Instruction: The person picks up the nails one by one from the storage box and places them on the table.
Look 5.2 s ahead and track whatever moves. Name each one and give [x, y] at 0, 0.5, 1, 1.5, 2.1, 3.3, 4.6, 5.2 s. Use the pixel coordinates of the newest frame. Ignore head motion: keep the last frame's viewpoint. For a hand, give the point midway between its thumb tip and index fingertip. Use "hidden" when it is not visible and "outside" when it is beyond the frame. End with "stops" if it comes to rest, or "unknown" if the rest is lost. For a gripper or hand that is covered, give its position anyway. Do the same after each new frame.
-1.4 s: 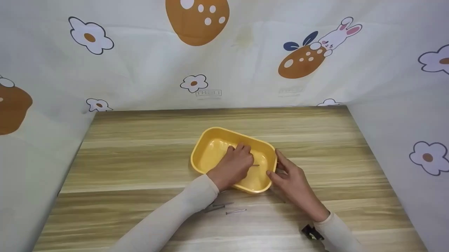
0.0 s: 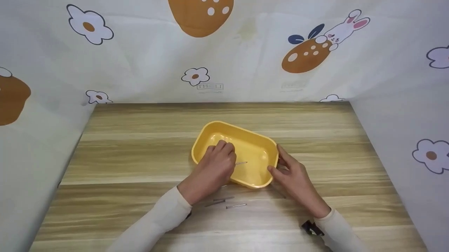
small bunch of silver nails: [239, 163] [232, 173] [225, 181] [220, 186] [218, 188] stops
left hand: [227, 162] [221, 172] [216, 181] [208, 193] [206, 201] [206, 201] [207, 189] [207, 189]

